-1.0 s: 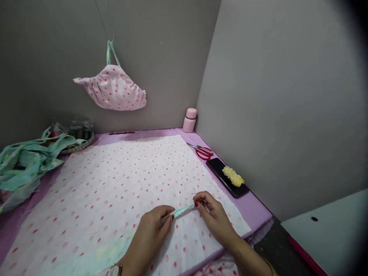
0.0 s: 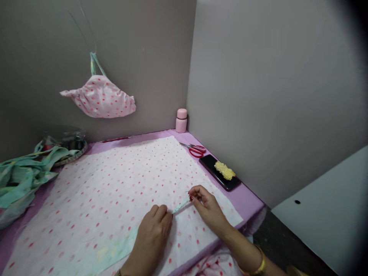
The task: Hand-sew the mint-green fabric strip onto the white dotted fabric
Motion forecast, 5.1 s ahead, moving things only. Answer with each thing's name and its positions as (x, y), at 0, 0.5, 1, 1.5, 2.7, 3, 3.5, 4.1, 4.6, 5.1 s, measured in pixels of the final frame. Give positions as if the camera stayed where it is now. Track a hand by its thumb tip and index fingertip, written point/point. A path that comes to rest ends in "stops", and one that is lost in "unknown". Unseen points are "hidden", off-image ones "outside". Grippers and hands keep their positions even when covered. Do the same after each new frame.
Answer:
mint-green fabric strip: (114, 249) (112, 251) (111, 253) (105, 254) (95, 262) (94, 262) (97, 260) (97, 257) (110, 248) (109, 252)
sewing needle with thread: (184, 193) (184, 193) (184, 193) (184, 193) (184, 193) (184, 193) (184, 193) (184, 193) (184, 193) (176, 205)
left hand: (167, 218)/(172, 224) (164, 216)/(168, 220) (169, 217)/(166, 220) (166, 225)/(172, 227) (152, 230)/(157, 232) (149, 230)/(156, 225) (160, 229)/(165, 230) (155, 228)/(160, 234) unknown
right hand: (191, 197)/(189, 196) (190, 200)/(188, 200) (183, 206)/(182, 207) (174, 211)/(173, 212) (165, 227)/(163, 229) (164, 229)/(161, 232) (164, 227)/(162, 227) (162, 221)/(163, 223) (164, 226)/(165, 236) (182, 200)/(179, 198)

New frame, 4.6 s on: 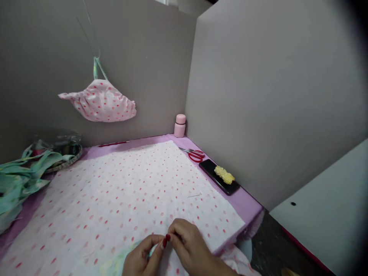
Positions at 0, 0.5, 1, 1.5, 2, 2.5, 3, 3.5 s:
mint-green fabric strip: (115, 261) (114, 266) (104, 274) (104, 275) (105, 272) (105, 272) (106, 273) (104, 275)
sewing needle with thread: (194, 195) (188, 207) (180, 221) (169, 240) (168, 239) (168, 238) (170, 240) (165, 236)
right hand: (171, 234)/(172, 245) (186, 206)/(182, 204) (189, 209)/(187, 214) (177, 244)/(169, 251) (177, 243)/(166, 246) (177, 243)/(167, 247) (177, 241)/(171, 248) (174, 241)/(166, 232)

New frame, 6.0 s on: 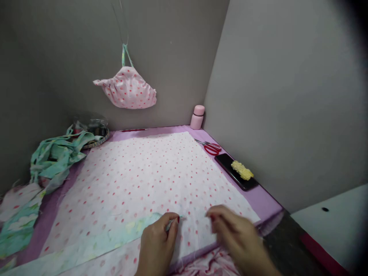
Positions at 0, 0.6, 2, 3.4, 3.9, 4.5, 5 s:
sewing needle with thread: hidden (183, 218) (181, 217) (182, 215) (178, 208) stops

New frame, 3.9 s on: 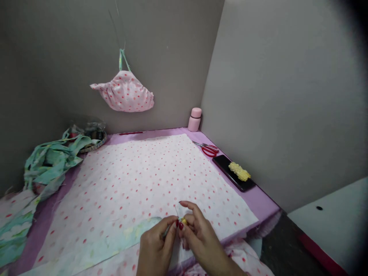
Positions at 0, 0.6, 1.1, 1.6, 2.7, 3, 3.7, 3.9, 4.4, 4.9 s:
mint-green fabric strip: (124, 238) (121, 240) (120, 242) (119, 242) (123, 238) (118, 241) (117, 241) (118, 241) (121, 240) (117, 241)
sewing needle with thread: (177, 212) (176, 210) (176, 212) (223, 119) (181, 214) (181, 202) (180, 176) (189, 154) hidden hidden
left hand: (175, 223)/(181, 221) (171, 222)/(176, 219) (172, 223)/(178, 220) (173, 223)/(178, 223) (172, 220)/(177, 220) (168, 214)/(170, 217) (169, 219)/(172, 222) (171, 220)/(174, 225) (172, 219)/(176, 222) (171, 217)/(174, 222)
right hand: (184, 221)/(181, 205) (183, 236)/(185, 248) (181, 210)/(179, 214) (218, 106)/(220, 113) (180, 236)/(178, 240) (184, 268)/(175, 267) (178, 175)/(179, 183) (189, 153)/(190, 158) (177, 217)/(177, 216) (178, 242)/(175, 249)

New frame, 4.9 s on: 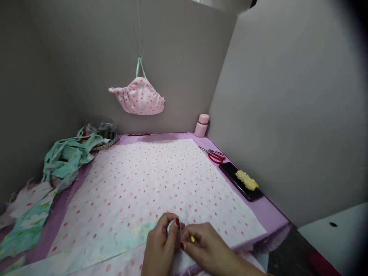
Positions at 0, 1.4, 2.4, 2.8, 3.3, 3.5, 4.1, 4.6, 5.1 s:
mint-green fabric strip: (127, 239) (124, 240) (121, 243) (121, 240) (123, 241) (124, 241) (127, 239) (131, 238) (136, 236)
sewing needle with thread: hidden (185, 213) hidden hidden (189, 193) (192, 186) (194, 185) hidden hidden
left hand: (179, 220)/(180, 226) (179, 221)/(181, 228) (177, 220)/(179, 224) (176, 217)/(177, 224) (179, 220)/(180, 226) (181, 223)/(182, 229) (182, 225)/(185, 232) (183, 229)/(188, 229) (185, 231)/(191, 230)
right hand: (184, 246)/(182, 253) (189, 214)/(188, 221) (180, 230)/(178, 236) (184, 214)/(180, 214) (188, 191)/(192, 201) (192, 185)/(195, 194) (196, 188)/(196, 191) (192, 225)/(190, 233) (197, 225)/(194, 233)

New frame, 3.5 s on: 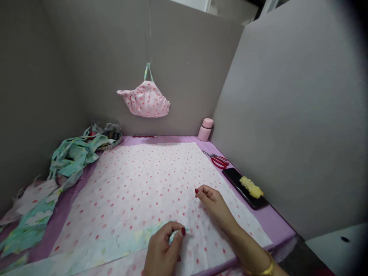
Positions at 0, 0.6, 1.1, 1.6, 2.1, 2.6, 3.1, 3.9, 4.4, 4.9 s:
mint-green fabric strip: (127, 243) (130, 241) (133, 240) (138, 239) stops
sewing needle with thread: (196, 190) (198, 190) hidden hidden hidden hidden (191, 233) stops
left hand: (184, 228)/(185, 235) (186, 231)/(188, 238) (187, 234)/(191, 235) (189, 236)/(194, 236) (190, 237)/(194, 240) (187, 236)/(191, 238) (186, 234)/(189, 237) (185, 234)/(190, 234) (186, 240)/(191, 237) (185, 239)/(190, 236)
right hand: (196, 189)/(199, 199) (200, 192)/(200, 196) (195, 230)/(194, 239) (201, 232)/(197, 240) (202, 230)/(198, 237) (202, 228)/(198, 229) (197, 238)/(193, 250) (198, 238)/(191, 246) (197, 238)/(191, 248) (198, 239)/(190, 243)

